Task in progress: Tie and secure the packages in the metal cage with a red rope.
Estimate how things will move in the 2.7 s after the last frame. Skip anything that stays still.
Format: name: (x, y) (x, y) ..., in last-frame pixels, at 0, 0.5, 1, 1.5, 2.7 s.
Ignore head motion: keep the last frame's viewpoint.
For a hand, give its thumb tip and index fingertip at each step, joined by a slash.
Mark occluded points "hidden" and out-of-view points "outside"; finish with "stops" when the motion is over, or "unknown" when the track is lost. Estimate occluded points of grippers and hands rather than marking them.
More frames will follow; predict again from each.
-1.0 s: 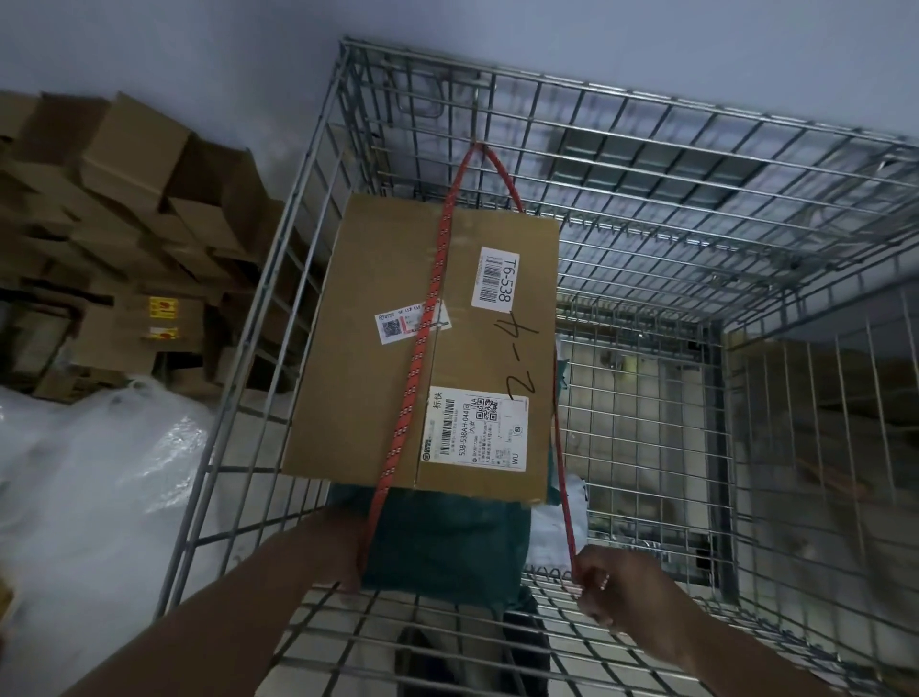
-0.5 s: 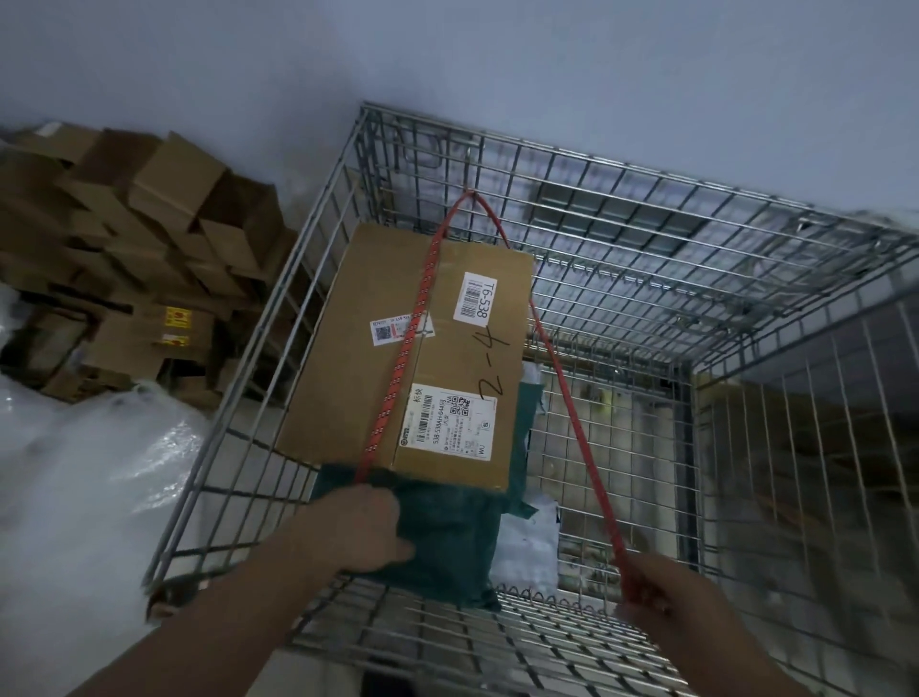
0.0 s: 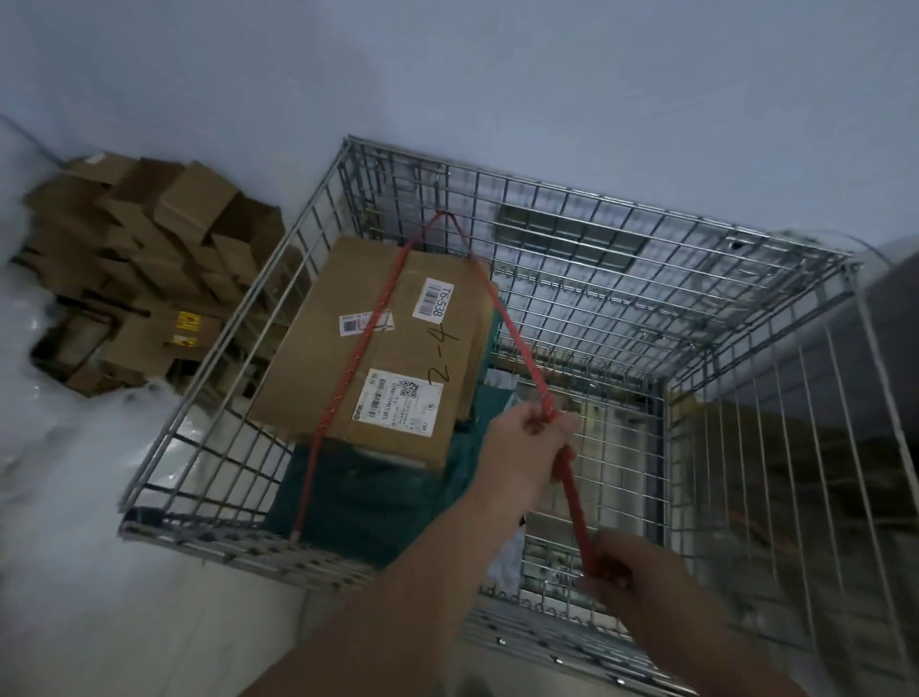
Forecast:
red rope: (523, 352) (441, 372) (447, 361) (441, 352) (445, 354)
left hand: (571, 416)/(569, 422) (446, 497)/(434, 509) (434, 512)/(422, 534) (417, 505)/(394, 521) (427, 509)/(396, 518)
right hand: (579, 596)/(589, 586) (496, 581)/(492, 579) (453, 582)/(447, 589) (447, 571)/(443, 567) (438, 585)/(443, 568)

